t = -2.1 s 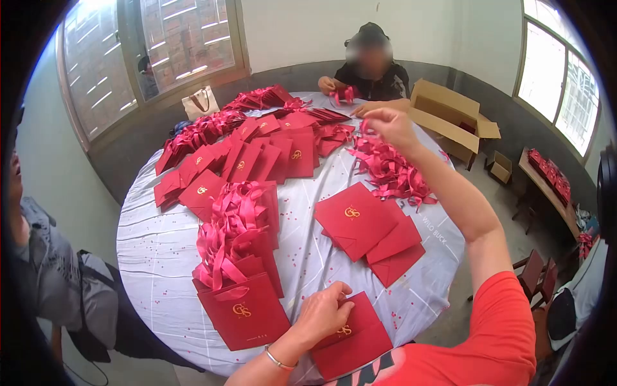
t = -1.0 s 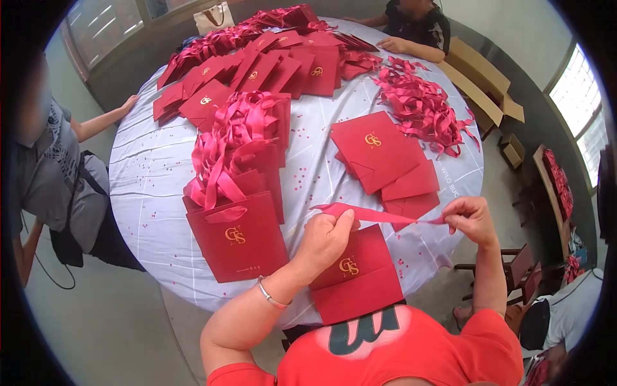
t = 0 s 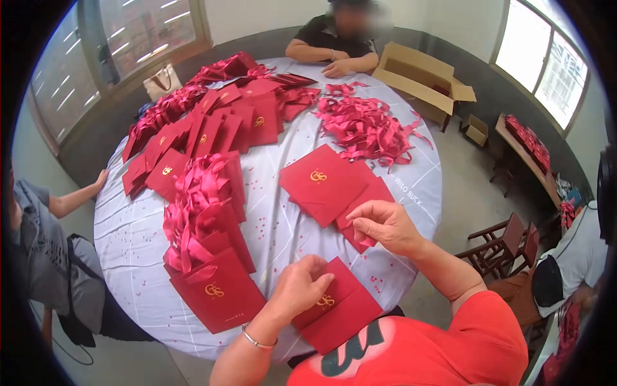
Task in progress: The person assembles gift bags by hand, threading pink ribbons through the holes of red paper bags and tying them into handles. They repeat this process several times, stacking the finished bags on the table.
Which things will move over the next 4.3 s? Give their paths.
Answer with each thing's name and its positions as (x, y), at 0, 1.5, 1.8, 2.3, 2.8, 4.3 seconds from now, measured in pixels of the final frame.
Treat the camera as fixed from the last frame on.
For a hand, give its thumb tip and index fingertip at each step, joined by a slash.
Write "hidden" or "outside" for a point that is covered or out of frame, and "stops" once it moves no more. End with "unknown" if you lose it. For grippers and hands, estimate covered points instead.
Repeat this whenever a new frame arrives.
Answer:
pink satin ribbon: (361, 234) (376, 223) (375, 223) (374, 224) (374, 225) (360, 233)
left hand: (330, 273)/(321, 265) (336, 277)/(338, 277) (336, 277)/(337, 279) (337, 279)/(337, 279) (337, 279)/(337, 279) (325, 272)/(333, 276)
right hand: (355, 221)/(349, 219) (344, 262)/(342, 256) (344, 263)/(343, 257) (343, 265)/(342, 258) (343, 265)/(341, 259) (353, 284)/(353, 278)

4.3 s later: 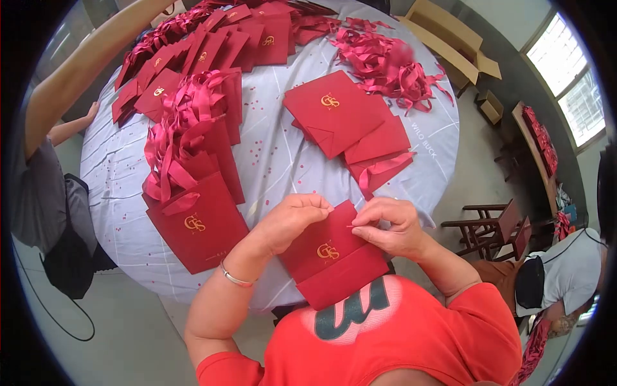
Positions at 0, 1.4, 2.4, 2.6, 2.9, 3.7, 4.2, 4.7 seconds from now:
red paper gift bag: (333, 256) (330, 253) (332, 261) (334, 264) (338, 266) (340, 259) (351, 258) (348, 254)
pink satin ribbon: (374, 172) (379, 175) (366, 228) (368, 230) (371, 228) (367, 226) (366, 212) (355, 213)
left hand: (326, 211)/(334, 217) (320, 218)/(335, 218) (336, 226)/(323, 215) (336, 230)/(322, 218) (343, 236)/(325, 226) (334, 228)/(324, 211) (346, 234)/(339, 215) (342, 234)/(340, 221)
right hand: (356, 231)/(358, 224) (345, 222)/(346, 219) (332, 208)/(327, 202) (331, 212)/(322, 203) (334, 219)/(318, 213) (328, 214)/(318, 198) (319, 182)/(312, 172) (312, 174)/(312, 168)

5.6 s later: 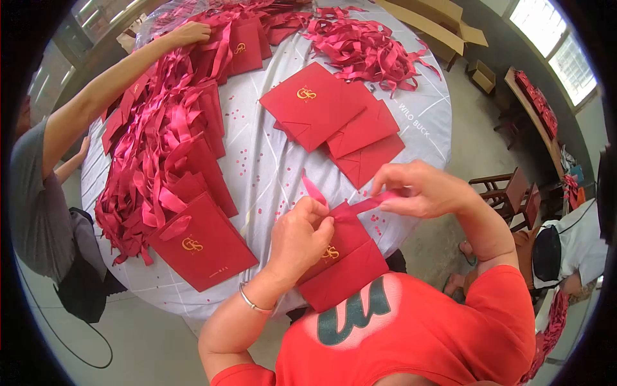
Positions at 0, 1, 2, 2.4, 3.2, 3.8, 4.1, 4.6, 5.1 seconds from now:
red paper gift bag: (337, 257) (336, 255) (351, 248) (350, 251) (349, 257) (360, 252) (363, 252) (366, 256) (367, 258)
pink satin ribbon: (353, 207) (318, 200) (331, 193) (330, 194) (325, 193) (374, 233) (370, 229) (371, 252) (346, 222)
left hand: (329, 219)/(322, 215) (314, 219)/(319, 202) (312, 221)/(320, 221) (312, 224)/(318, 225) (308, 228)/(317, 230) (326, 241)/(320, 230) (327, 244)/(323, 238) (331, 254)/(323, 248) (333, 253)/(323, 247)
right hand: (385, 208)/(382, 200) (342, 214)/(334, 208) (350, 215)/(341, 210) (339, 228)/(333, 224) (324, 233)/(329, 226) (325, 216)/(319, 214) (326, 234)/(321, 230) (329, 246)/(316, 238) (319, 188)/(314, 177)

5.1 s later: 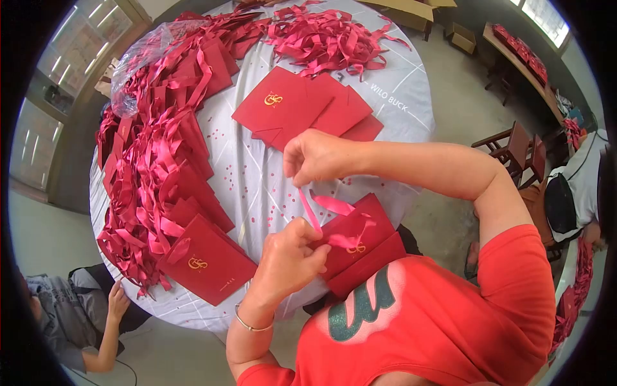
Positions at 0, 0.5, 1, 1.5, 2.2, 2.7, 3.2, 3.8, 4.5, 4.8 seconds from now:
pink satin ribbon: (333, 214) (328, 212) (330, 210) (333, 210) (330, 212) (329, 209) (333, 215) (338, 216) (321, 208) (320, 205)
left hand: (324, 247)/(312, 243) (325, 246)/(313, 243) (326, 246)/(318, 238) (327, 248)/(325, 236) (324, 250)/(323, 233) (354, 248)/(340, 231) (333, 244)/(332, 234) (341, 238)/(339, 228) (302, 264)/(300, 249) (311, 254)/(301, 245)
right hand: (299, 187)/(293, 177) (314, 198)/(312, 192) (310, 194)/(306, 189) (308, 190)/(314, 186) (309, 194)/(305, 189) (302, 188)/(297, 189) (303, 186)/(298, 186) (297, 183)/(288, 180) (327, 175)/(334, 165) (374, 222)/(378, 203)

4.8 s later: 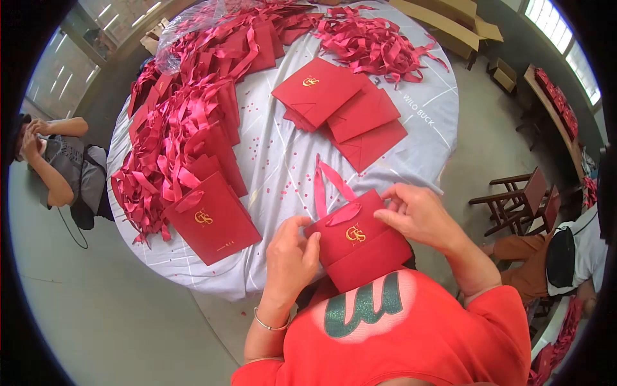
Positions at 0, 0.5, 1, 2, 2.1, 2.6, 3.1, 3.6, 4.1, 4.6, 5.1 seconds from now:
red paper gift bag: (359, 239) (365, 243) (324, 193) (338, 221) (335, 221) (325, 221) stops
pink satin ribbon: (333, 190) (334, 195) (289, 148) (296, 169) (296, 170) (286, 165) (285, 153) (285, 153) (294, 166) (294, 166) (288, 165)
pink satin ribbon: hidden hidden hidden hidden (338, 44) (302, 44) (297, 171) (317, 194) (341, 169) (411, 154) (407, 156)
left hand: (313, 234)/(306, 223) (315, 237)/(305, 226) (249, 219)/(252, 213) (317, 200)/(316, 189) (317, 200)/(313, 192) (315, 191)/(306, 178) (279, 167)/(294, 165) (290, 167)/(299, 164) (319, 197)/(311, 181) (322, 199)/(314, 186) (311, 188)/(316, 185)
right hand: (379, 217)/(387, 201) (401, 243)/(401, 214) (323, 261)/(301, 252) (352, 59)/(353, 52) (333, 51)/(338, 42) (310, 62)/(310, 59) (325, 186)/(318, 177) (298, 175)/(287, 154) (363, 108)/(360, 111) (352, 203)/(350, 195) (344, 207)/(342, 200)

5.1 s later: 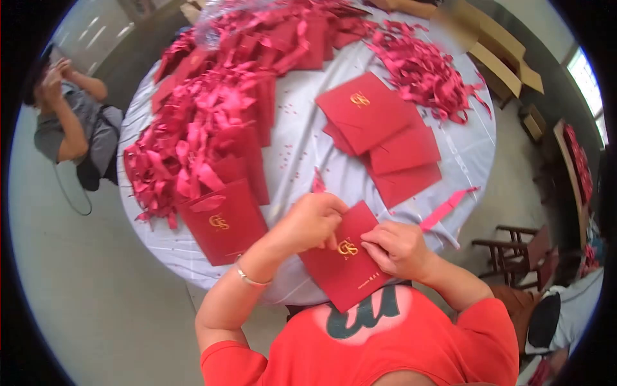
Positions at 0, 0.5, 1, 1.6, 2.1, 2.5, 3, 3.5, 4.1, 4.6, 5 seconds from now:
red paper gift bag: (347, 256) (342, 245) (344, 253) (345, 254) (347, 255) (346, 255) (347, 263) (353, 268) (358, 272) stops
pink satin ribbon: (317, 183) (321, 180) (323, 188) (323, 189) (323, 188) (323, 188) (323, 192) (327, 201) (333, 204) (334, 211) (335, 206)
pink satin ribbon: (442, 211) (434, 210) (432, 204) (432, 203) (430, 204) (429, 207) (429, 197) (403, 236) (382, 233) (377, 236) (377, 234)
left hand: (340, 219)/(345, 215) (337, 210)/(345, 209) (337, 224)/(344, 220) (342, 222)/(350, 222) (344, 222)/(349, 221) (342, 222)/(348, 223) (346, 226)/(345, 226) (354, 239)/(346, 232) (360, 239)/(355, 238) (360, 239)/(354, 234) (360, 241)/(358, 234)
right hand: (367, 245)/(369, 239) (362, 254)/(361, 247) (368, 251)/(365, 242) (367, 226)/(366, 221) (364, 224)/(364, 220) (357, 227)/(356, 222) (355, 224)/(357, 219) (359, 231)/(351, 228) (340, 173)/(339, 169) (327, 194)/(332, 185) (333, 188)/(337, 184)

